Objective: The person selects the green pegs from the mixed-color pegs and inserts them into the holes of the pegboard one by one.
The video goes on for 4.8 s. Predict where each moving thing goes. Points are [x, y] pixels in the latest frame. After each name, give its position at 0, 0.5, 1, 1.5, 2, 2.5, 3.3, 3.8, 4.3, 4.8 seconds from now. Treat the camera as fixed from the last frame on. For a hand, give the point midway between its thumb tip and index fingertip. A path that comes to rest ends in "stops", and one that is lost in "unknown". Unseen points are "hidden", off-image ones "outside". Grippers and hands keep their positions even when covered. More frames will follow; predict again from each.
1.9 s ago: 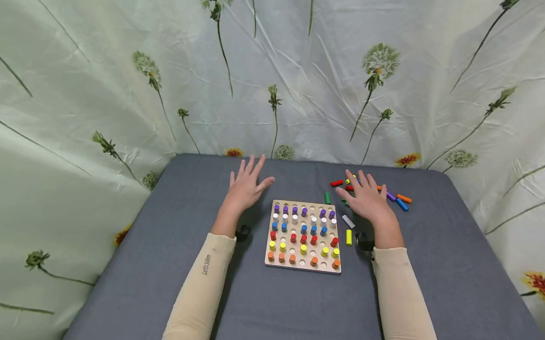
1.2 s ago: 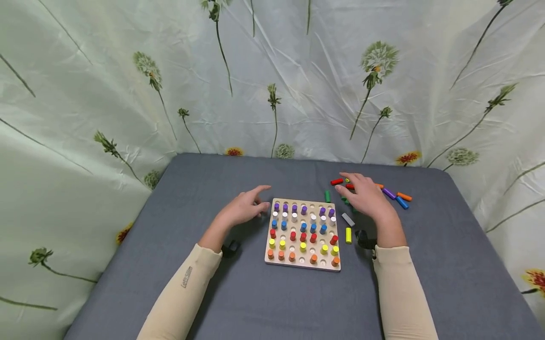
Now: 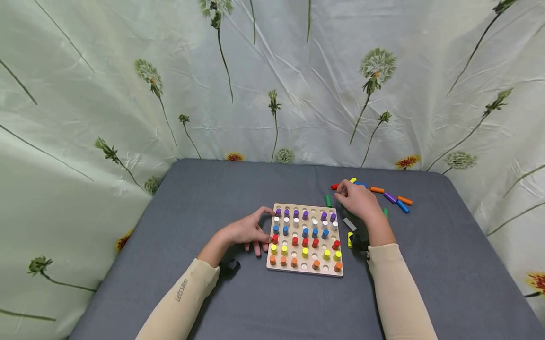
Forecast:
green peg: [329, 201] [327, 204] [326, 200] [319, 194] [300, 189] [282, 200] [278, 203] stops
right hand: [336, 196] [329, 202] [326, 202] [320, 196] [299, 192] [281, 200] [277, 204] [278, 206] [289, 191] [328, 180]

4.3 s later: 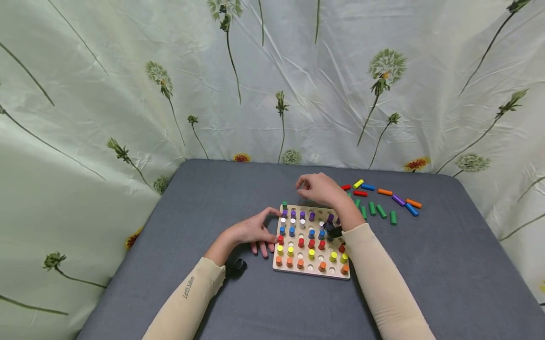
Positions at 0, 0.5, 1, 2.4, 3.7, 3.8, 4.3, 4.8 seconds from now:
green peg: [349, 195] [349, 195] [349, 195] [341, 190] [294, 198] [294, 200] [293, 205] [294, 206]
right hand: [296, 192] [335, 182] [350, 192] [341, 192] [293, 198] [292, 201] [291, 206] [292, 209]

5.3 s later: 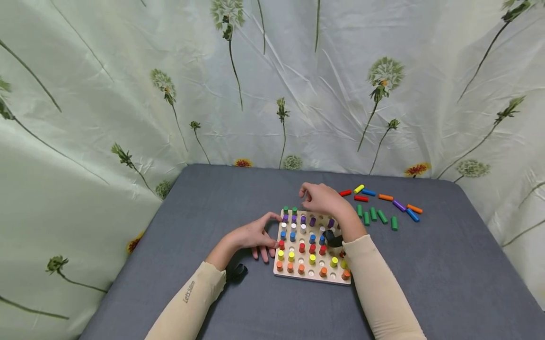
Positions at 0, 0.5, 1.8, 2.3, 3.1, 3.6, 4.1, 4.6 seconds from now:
green peg: [359, 211] [359, 211] [359, 211] [360, 212] [356, 202] [351, 194] [331, 196] [316, 200]
right hand: [301, 202] [332, 193] [362, 208] [360, 213] [356, 210] [351, 198] [331, 198] [315, 203]

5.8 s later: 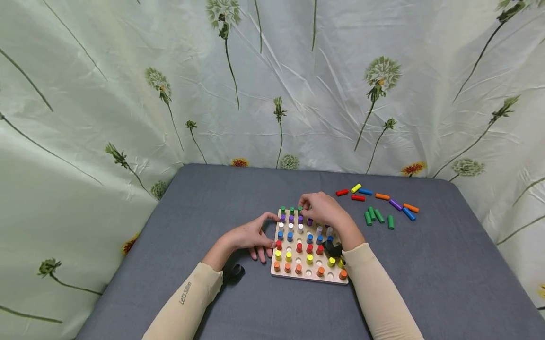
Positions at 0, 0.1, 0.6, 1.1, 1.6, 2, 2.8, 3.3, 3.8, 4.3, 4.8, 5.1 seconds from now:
green peg: [379, 215] [379, 215] [379, 215] [379, 215] [379, 215] [379, 215] [379, 215] [380, 213] [369, 196] [346, 192] [322, 199] [315, 206]
right hand: [299, 212] [299, 212] [300, 213] [313, 201] [344, 191] [365, 195] [381, 214] [381, 216] [369, 199] [344, 195] [320, 201] [314, 206]

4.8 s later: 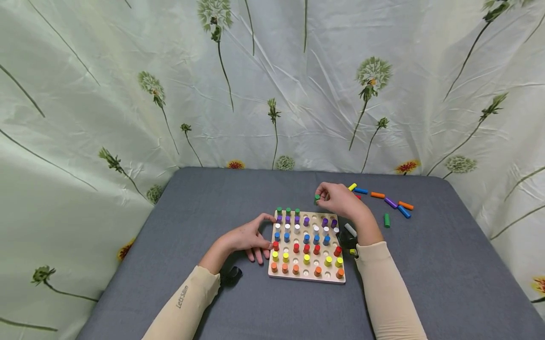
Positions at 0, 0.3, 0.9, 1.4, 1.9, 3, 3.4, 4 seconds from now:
green peg: [317, 199] [311, 206] [307, 211] stops
right hand: [316, 201] [309, 206] [307, 212] [306, 212] [306, 214] [347, 197] [366, 207] [371, 213]

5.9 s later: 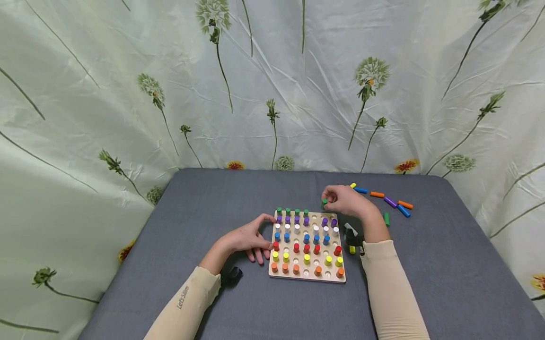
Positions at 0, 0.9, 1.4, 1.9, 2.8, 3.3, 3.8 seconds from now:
green peg: [324, 203] [315, 212] stops
right hand: [323, 206] [313, 214] [313, 216] [313, 214] [353, 202] [366, 213] [365, 217]

